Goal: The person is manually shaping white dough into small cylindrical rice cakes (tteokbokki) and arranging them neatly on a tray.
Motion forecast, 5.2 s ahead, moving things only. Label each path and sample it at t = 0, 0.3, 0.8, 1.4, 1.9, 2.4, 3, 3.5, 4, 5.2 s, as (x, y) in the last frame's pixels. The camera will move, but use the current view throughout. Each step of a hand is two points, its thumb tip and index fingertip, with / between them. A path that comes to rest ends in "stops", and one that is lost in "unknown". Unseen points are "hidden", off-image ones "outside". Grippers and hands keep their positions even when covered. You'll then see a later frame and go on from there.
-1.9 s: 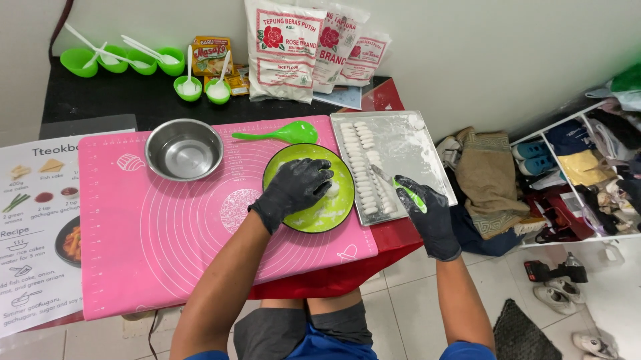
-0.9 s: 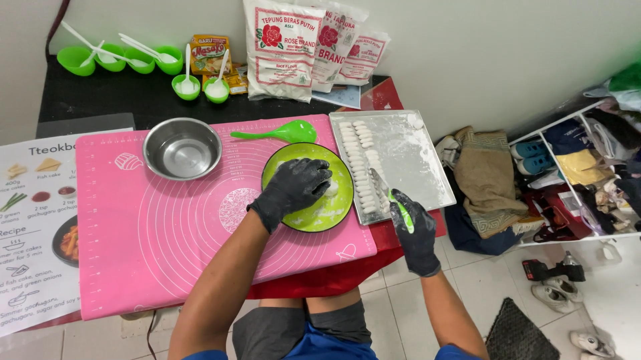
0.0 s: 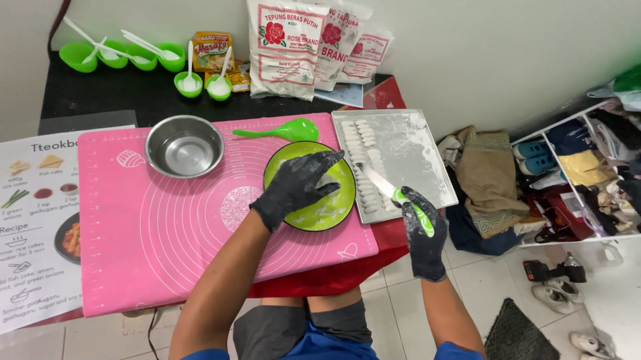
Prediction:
knife with green handle: (398, 195) (378, 200) (412, 188) (398, 188) (402, 194) (400, 198) (401, 188) stops
left hand: (340, 182)/(341, 155) (343, 184)/(342, 167) (330, 179)/(333, 169) (330, 179)/(332, 170) (336, 179)/(338, 157) (332, 183)/(340, 176) stops
right hand: (403, 200)/(403, 196) (387, 206)/(387, 196) (415, 192)/(418, 189) (397, 193)/(402, 189) (402, 199)/(406, 193) (406, 201)/(407, 193) (401, 192)/(406, 186) (397, 198)/(401, 191) stops

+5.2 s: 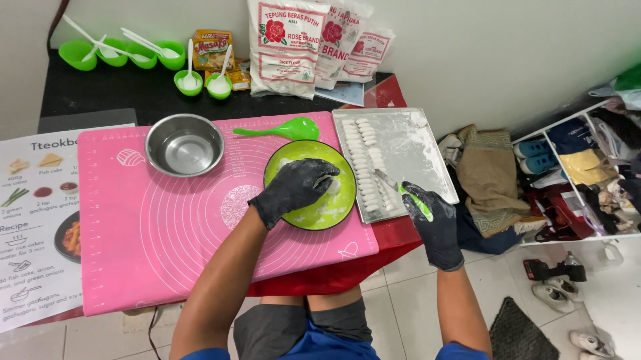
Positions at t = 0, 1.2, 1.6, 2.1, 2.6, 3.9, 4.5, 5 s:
knife with green handle: (402, 189) (402, 189) (408, 187) (424, 178) (417, 180) hidden (420, 176) (420, 176)
small white dough piece: hidden hidden hidden hidden hidden (388, 161) (380, 175) hidden
left hand: (333, 181)/(336, 175) (333, 182)/(336, 177) (332, 181)/(334, 174) (328, 177)/(334, 170) (328, 177)/(332, 170) (328, 179)/(332, 170) (323, 163)/(322, 154) (337, 194)/(340, 184)
right hand: (398, 196)/(405, 192) (401, 194)/(405, 190) (408, 191)/(412, 188) (420, 189)/(418, 180) (401, 177)/(397, 172) (374, 162)/(376, 156) (360, 170)/(362, 164) (415, 191)/(430, 180)

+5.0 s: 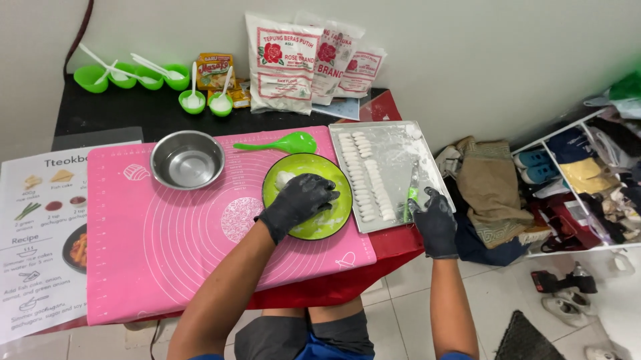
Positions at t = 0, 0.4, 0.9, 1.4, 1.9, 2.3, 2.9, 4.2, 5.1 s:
knife with green handle: (413, 191) (423, 186) (445, 185) (433, 190) (433, 190) (417, 184) (417, 190) (393, 194) (395, 195)
left hand: (334, 204)/(336, 195) (338, 205)/(330, 200) (332, 206)/(329, 194) (330, 199)/(332, 192) (334, 203)/(340, 200) (335, 196)/(337, 191) (328, 201)/(319, 197) (327, 198)/(328, 181) (327, 199)/(327, 182)
right hand: (411, 201)/(425, 190) (414, 201)/(426, 186) (434, 199)/(439, 187) (433, 204)/(438, 195) (430, 195)/(436, 189) (424, 194)/(428, 183) (431, 192)/(434, 195) (398, 200)/(405, 194) (399, 199)/(404, 196)

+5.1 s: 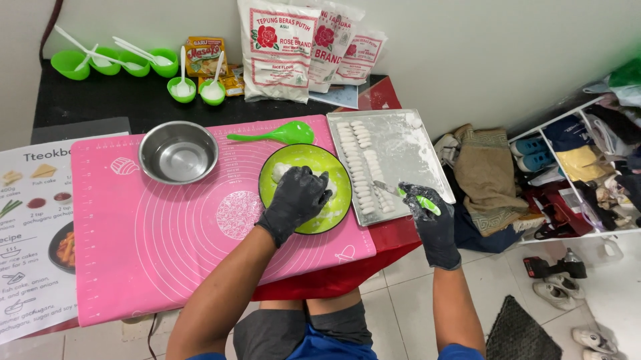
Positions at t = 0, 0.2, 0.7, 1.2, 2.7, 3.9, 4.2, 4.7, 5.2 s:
knife with green handle: (403, 193) (403, 192) (409, 192) (411, 196) (400, 195) (409, 198) (411, 199) (405, 200) (413, 209)
right hand: (401, 193)/(407, 190) (402, 194)/(408, 190) (410, 193)/(416, 189) (401, 196)/(401, 189) (404, 193)/(407, 190) (412, 195)/(417, 192) (413, 195)/(421, 193) (410, 197)/(414, 195) (428, 212)/(426, 212)

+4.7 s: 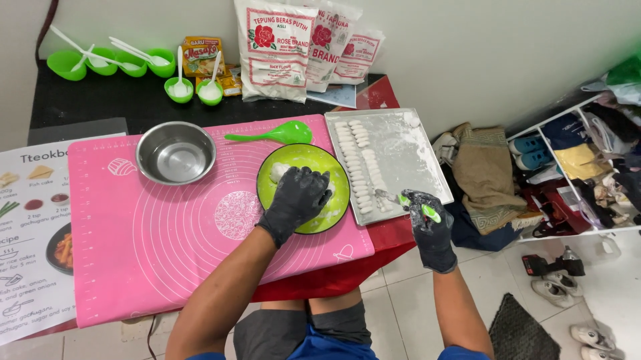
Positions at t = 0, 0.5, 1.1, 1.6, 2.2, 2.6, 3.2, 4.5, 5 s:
knife with green handle: (404, 200) (412, 208) (415, 197) (401, 192) (428, 169) (415, 176) stops
left hand: (327, 192)/(327, 176) (327, 193)/(326, 177) (327, 192)/(327, 176) (327, 191)/(326, 176) (327, 189)/(326, 175) (326, 190)/(325, 176) (326, 192)/(325, 177) (334, 185)/(332, 176) (319, 176)/(327, 171)
right hand: (408, 197)/(412, 195) (426, 211)/(424, 212) (422, 200)/(425, 202) (407, 202)/(403, 201) (416, 183)/(420, 178) (415, 190)/(410, 179) (373, 190)/(373, 176) (337, 181)/(339, 176) (372, 185)/(373, 176)

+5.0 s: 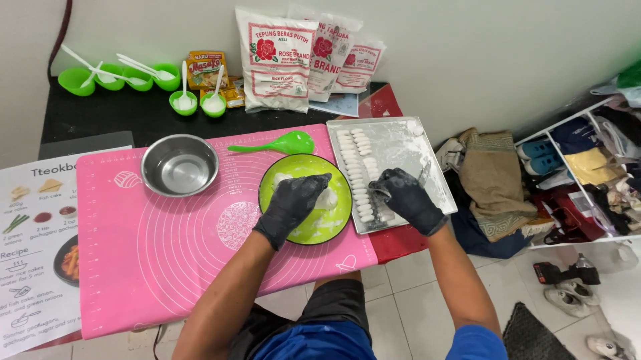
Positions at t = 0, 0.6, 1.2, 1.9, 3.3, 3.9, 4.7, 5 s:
knife with green handle: (422, 180) (422, 180) (422, 180) (419, 194) (437, 180) (422, 187) stops
large lump of white dough: (322, 197) (322, 197) (322, 197) (322, 197) (328, 194) (325, 195) (309, 194) (305, 194)
left hand: (320, 186)/(329, 181) (319, 182)/(322, 180) (322, 183)/(320, 176) (317, 192)/(314, 179) (329, 204)/(332, 184) (328, 207)/(324, 183) (306, 180)/(305, 169) (306, 177)/(306, 166)
right hand: (375, 194)/(376, 185) (372, 191)/(371, 182) (328, 191)/(329, 184) (405, 193)/(407, 186) (417, 197)/(426, 185) (407, 204)/(419, 190) (309, 215)/(307, 180) (304, 217)/(303, 182)

